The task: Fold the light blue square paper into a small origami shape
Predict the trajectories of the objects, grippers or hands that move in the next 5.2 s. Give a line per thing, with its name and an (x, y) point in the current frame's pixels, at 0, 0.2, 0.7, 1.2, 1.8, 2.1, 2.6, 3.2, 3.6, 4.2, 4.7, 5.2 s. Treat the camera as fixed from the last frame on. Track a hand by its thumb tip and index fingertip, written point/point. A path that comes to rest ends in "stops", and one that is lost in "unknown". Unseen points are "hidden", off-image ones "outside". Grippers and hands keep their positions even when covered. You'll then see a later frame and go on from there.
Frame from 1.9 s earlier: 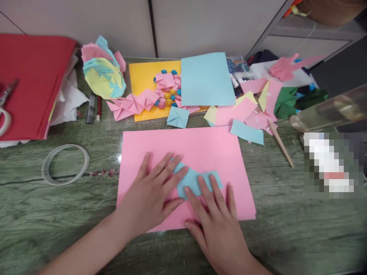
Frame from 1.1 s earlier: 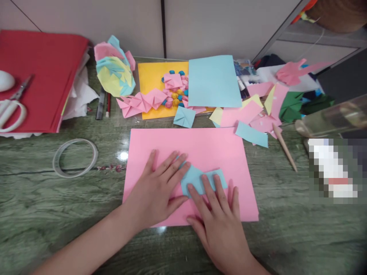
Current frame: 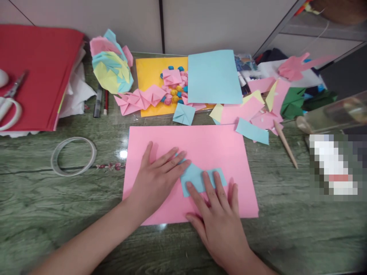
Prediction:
left hand: (178, 172)/(192, 163) (182, 173)/(193, 163) (181, 173)/(193, 163) (181, 173)/(193, 163) (178, 171)/(192, 160) (177, 171)/(188, 164) (178, 171)/(188, 164) (178, 173)/(188, 169) (180, 174)/(187, 171) (178, 175)/(188, 174) stops

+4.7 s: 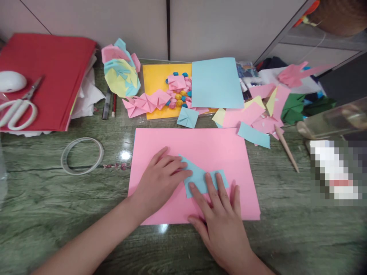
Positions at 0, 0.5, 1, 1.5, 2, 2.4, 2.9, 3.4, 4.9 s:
left hand: (182, 175)/(191, 174) (182, 175)/(191, 174) (183, 178)/(193, 175) (188, 180)/(191, 176) (192, 192)/(197, 187) (192, 193)/(198, 187) (192, 194)/(198, 186) (185, 204)/(201, 189) (191, 218)/(199, 197)

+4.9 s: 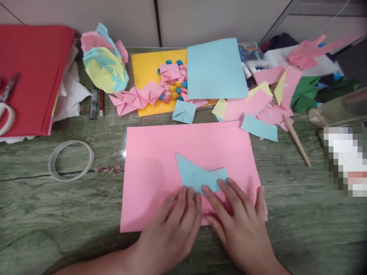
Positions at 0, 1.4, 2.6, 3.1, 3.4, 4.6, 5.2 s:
light blue origami paper: (200, 178) (204, 179) (204, 180) (204, 179) (206, 184) (204, 179) (205, 181)
left hand: (191, 223)/(199, 200) (191, 200)/(198, 187) (195, 195)/(196, 192) (216, 195)/(205, 184) (214, 206)/(201, 181) (217, 201)/(212, 188) (192, 203)/(194, 184)
right hand: (206, 213)/(205, 191) (207, 224)/(205, 197) (240, 212)/(230, 189) (238, 214)/(229, 191) (239, 215)/(230, 193) (237, 213)/(228, 190) (235, 211)/(228, 189)

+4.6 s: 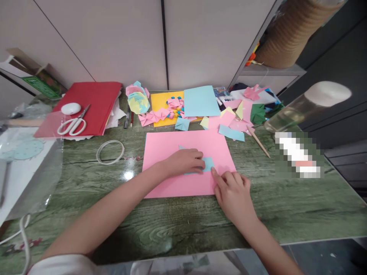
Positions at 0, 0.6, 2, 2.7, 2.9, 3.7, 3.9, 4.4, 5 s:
light blue origami paper: (196, 163) (197, 163) (188, 160) (191, 161) (194, 161) (194, 161) (191, 162) stops
left hand: (204, 172)/(202, 169) (188, 174)/(189, 165) (185, 171)/(188, 166) (187, 168)/(190, 158) (186, 168)/(191, 158) (182, 168)/(185, 163) (187, 174)/(187, 173) (191, 170)/(196, 156) (191, 169)/(196, 156)
right hand: (219, 184)/(213, 171) (218, 184)/(213, 170) (191, 170)/(197, 162) (193, 172)/(198, 163) (201, 175)/(206, 164) (214, 160)/(220, 161) (212, 160)/(218, 162) (198, 154)/(207, 155) (201, 176)/(209, 175)

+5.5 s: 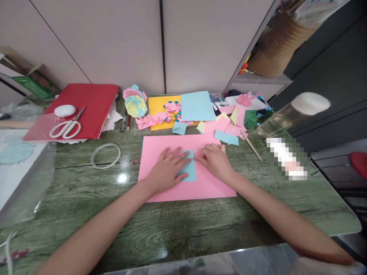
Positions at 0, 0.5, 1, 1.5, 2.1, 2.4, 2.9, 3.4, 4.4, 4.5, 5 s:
left hand: (188, 175)/(193, 160) (188, 175)/(192, 160) (188, 175)/(192, 160) (188, 178)/(192, 161) (189, 178)/(192, 161) (188, 178)/(192, 161) (188, 178)/(190, 162) (189, 178)/(189, 162) (188, 178)/(189, 162) (188, 178)/(189, 162) (189, 184)/(193, 164)
right hand: (197, 157)/(205, 160) (198, 168)/(206, 167) (200, 179)/(207, 178) (195, 165)/(204, 166) (197, 175)/(207, 175) (196, 166)/(205, 166) (196, 148)/(203, 150) (196, 161)/(204, 161) (195, 170)/(204, 170) (195, 174)/(204, 173) (200, 158)/(203, 162)

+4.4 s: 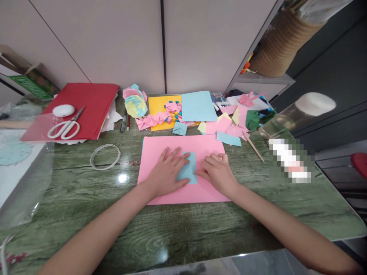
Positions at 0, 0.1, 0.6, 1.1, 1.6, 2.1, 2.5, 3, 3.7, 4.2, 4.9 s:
light blue origami paper: (189, 169) (189, 169) (189, 170) (189, 165) (183, 163) (189, 159) (189, 154) (193, 157) (196, 162) (196, 164) (187, 191)
left hand: (189, 180)/(190, 164) (189, 180)/(190, 163) (190, 187)/(194, 166) (189, 175)/(192, 163) (182, 159)/(190, 156) (183, 167)/(182, 158) (175, 157)/(178, 154) (176, 158)/(179, 154) (181, 170)/(182, 155) (186, 180)/(190, 154) (189, 172)/(186, 171)
right hand: (197, 171)/(205, 172) (196, 176)/(205, 175) (201, 160)/(204, 163) (207, 156)/(195, 147) (200, 154)/(195, 149) (205, 156)/(203, 157) (206, 156)/(205, 155) (211, 154)/(204, 154) (209, 161)/(206, 162) (215, 148)/(210, 149) (196, 171)/(194, 172)

